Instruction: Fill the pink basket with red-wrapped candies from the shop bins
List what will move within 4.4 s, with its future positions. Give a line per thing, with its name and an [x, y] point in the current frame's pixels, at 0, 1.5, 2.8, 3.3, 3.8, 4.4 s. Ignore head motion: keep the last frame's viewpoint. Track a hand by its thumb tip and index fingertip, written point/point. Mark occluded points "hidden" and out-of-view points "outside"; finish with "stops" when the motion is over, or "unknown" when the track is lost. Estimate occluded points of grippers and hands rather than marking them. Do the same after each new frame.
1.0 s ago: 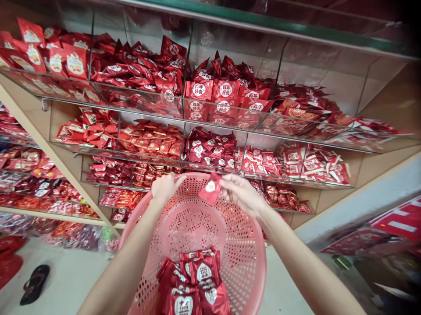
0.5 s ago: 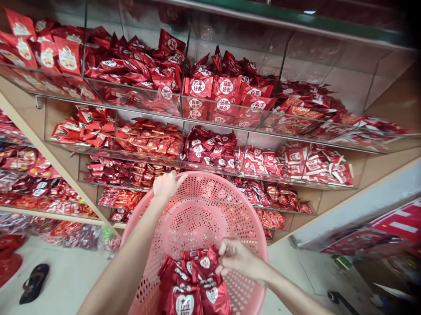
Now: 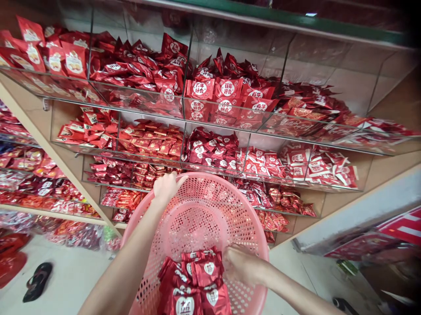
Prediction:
pink perforated plastic basket: [195, 249] [193, 250] [191, 246] [190, 250] [191, 242] [189, 239]
red candy packet with white heart: [208, 270] [207, 265] [218, 274] [216, 275] stops
red candy packet with white heart: hidden [205, 185] [204, 258] stops
right hand: [232, 273]/[234, 276] [206, 196]/[210, 187] [213, 246]/[207, 231] [227, 287]/[211, 257] [228, 227]/[217, 213] [229, 154]/[226, 155]

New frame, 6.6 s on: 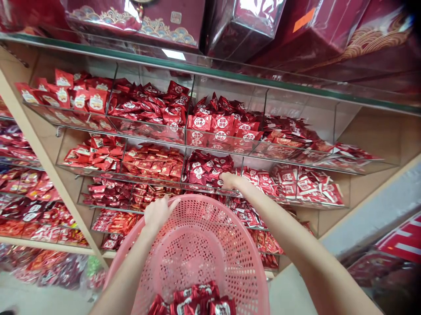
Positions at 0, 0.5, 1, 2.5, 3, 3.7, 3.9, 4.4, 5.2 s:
pink perforated plastic basket: [188, 262] [190, 260] [191, 263] [193, 258] [187, 257] [184, 250] [187, 251] [187, 255] [190, 253]
red candy packet with white heart: hidden hidden [226, 166] [188, 284] [219, 256] [215, 282] [217, 285] [218, 289] [220, 288]
right hand: [224, 190]/[221, 184] [225, 181]/[224, 182] [226, 171]/[228, 172] [182, 282]/[183, 283] [213, 253]/[215, 258] [218, 203]/[215, 208] [229, 177]/[224, 175] [231, 176]/[225, 172] [225, 172]/[223, 174]

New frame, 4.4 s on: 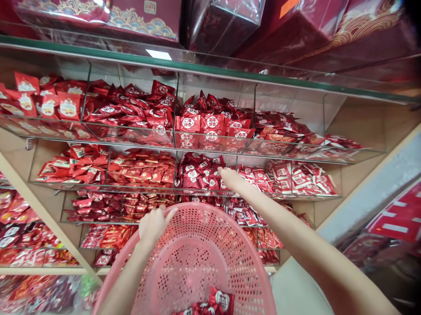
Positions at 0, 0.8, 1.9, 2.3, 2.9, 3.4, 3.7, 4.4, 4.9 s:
pink perforated plastic basket: [186, 267] [190, 265] [189, 283] [190, 293] [185, 296] [182, 296] [184, 293] stops
red candy packet with white heart: [222, 301] [224, 299] [224, 293] [228, 290] [223, 289] [225, 289] [224, 280] [226, 280] [223, 278]
red candy packet with white heart: hidden [214, 182] [217, 179] [224, 259] [214, 260] [211, 274] [212, 262] [206, 267] [214, 258]
right hand: [226, 177]/[220, 173] [220, 174]/[218, 176] [221, 172]/[220, 173] [225, 244]/[225, 248] [223, 255]/[224, 257] [238, 279]/[234, 279] [213, 271]/[224, 267] [201, 269]/[199, 262] [219, 275]/[200, 253]

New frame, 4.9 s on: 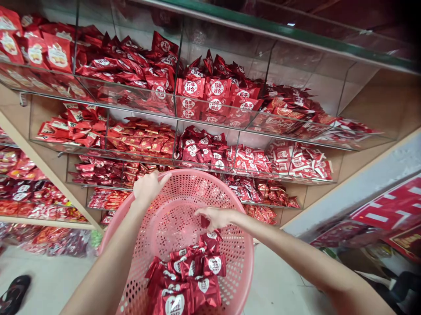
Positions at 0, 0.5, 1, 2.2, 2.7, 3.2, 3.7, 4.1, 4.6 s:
red candy packet with white heart: [205, 222] [208, 235] [210, 239] [212, 233] [214, 240] [212, 238] [207, 240] [206, 239] [205, 234]
right hand: [208, 236]/[193, 218] [207, 237]/[204, 233] [216, 251]/[208, 240] [211, 230]/[210, 230] [215, 236]/[213, 238] [217, 244]/[211, 231] [227, 261]/[213, 248] [223, 261]/[217, 249] [210, 246]/[205, 228]

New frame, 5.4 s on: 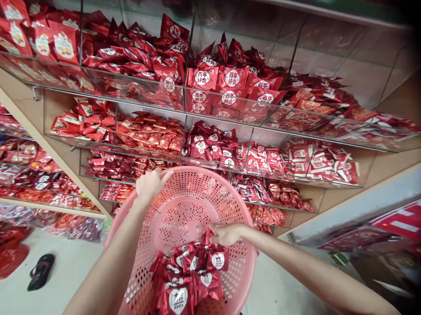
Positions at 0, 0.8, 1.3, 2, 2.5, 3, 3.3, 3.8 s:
pink perforated plastic basket: [182, 242] [183, 240] [185, 240] [184, 235] [183, 231] [183, 235] [183, 237] [181, 239]
red candy packet with white heart: hidden [211, 236] [215, 238] [217, 239] [217, 240] [217, 241] stops
red candy packet with white heart: [228, 162] [228, 162] [228, 162] [228, 162] [227, 159] [226, 155] [229, 152] [217, 203]

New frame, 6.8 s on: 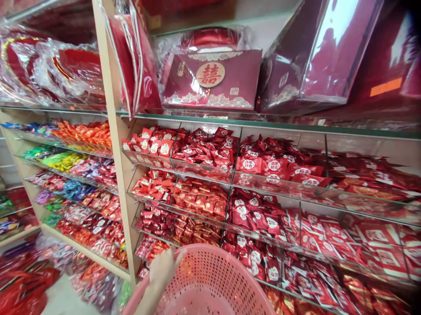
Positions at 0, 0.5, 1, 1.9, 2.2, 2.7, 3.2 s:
pink perforated plastic basket: [199, 293] [167, 255] [166, 243] [173, 242] stops
left hand: [182, 249]/[174, 253] [166, 223]/[159, 228] [163, 221]/[158, 226] [167, 221]/[162, 226] stops

